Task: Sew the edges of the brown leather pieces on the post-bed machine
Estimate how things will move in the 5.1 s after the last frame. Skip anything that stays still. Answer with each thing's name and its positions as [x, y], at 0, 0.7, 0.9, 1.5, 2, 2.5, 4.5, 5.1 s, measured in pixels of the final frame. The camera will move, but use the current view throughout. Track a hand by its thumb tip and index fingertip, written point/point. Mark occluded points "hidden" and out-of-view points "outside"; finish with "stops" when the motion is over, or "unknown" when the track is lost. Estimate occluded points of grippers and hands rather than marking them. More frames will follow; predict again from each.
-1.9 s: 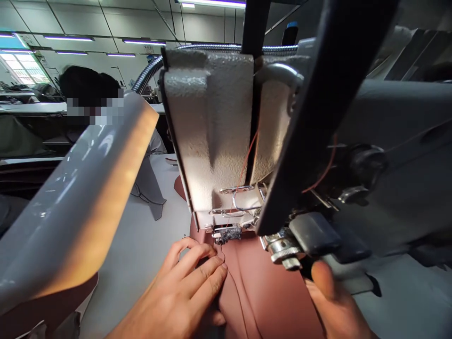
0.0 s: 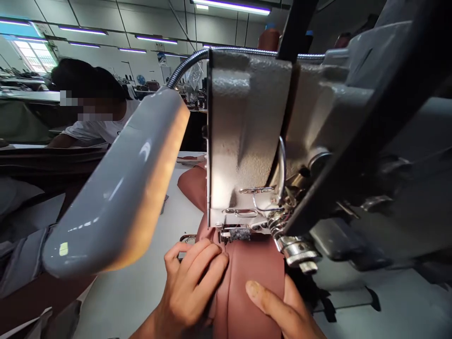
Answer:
brown leather piece: [246, 273] [241, 271] [240, 268] [240, 263] [241, 261] [242, 256] [255, 252] [248, 245]
left hand: [216, 287]/[226, 262] [210, 295]/[225, 267] [208, 300]/[225, 269] [217, 286]/[228, 263] [216, 292]/[228, 273] [220, 278]/[229, 263] [192, 262]/[221, 246] [195, 256]/[223, 244]
right hand: [253, 281]/[251, 261] [254, 254]/[250, 260] [253, 249]/[253, 256] [254, 241]/[249, 228] unknown

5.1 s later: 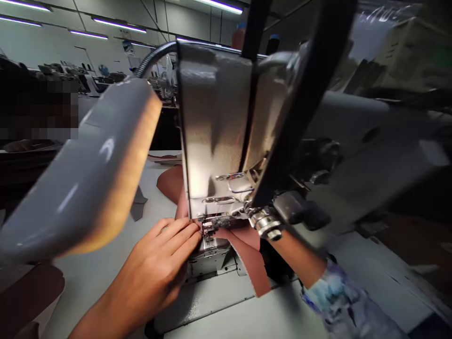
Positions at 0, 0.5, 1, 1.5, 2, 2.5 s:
small black tab: hidden hidden [262, 255] [218, 308] [205, 307] [200, 285]
left hand: [179, 253]/[207, 236] [186, 250]/[208, 232] [198, 270]/[212, 258] [221, 306]/[226, 312] [201, 303]/[204, 307] [192, 284]/[199, 284]

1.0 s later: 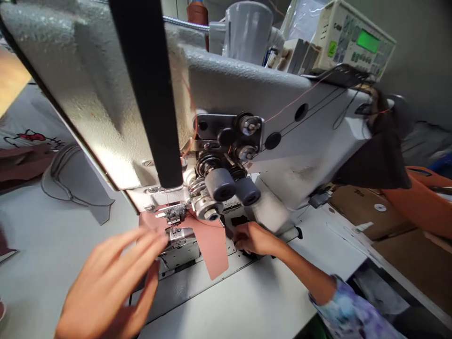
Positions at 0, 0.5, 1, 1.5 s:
small black tab: [235, 239] [183, 296] [169, 298] [159, 279]
left hand: [158, 265]/[172, 251] [184, 294]/[189, 298] [164, 296]/[166, 299] [150, 280]/[156, 279]
right hand: [236, 247]/[235, 245] [183, 298]/[185, 297] [172, 299]/[165, 295] [168, 275]/[172, 272]

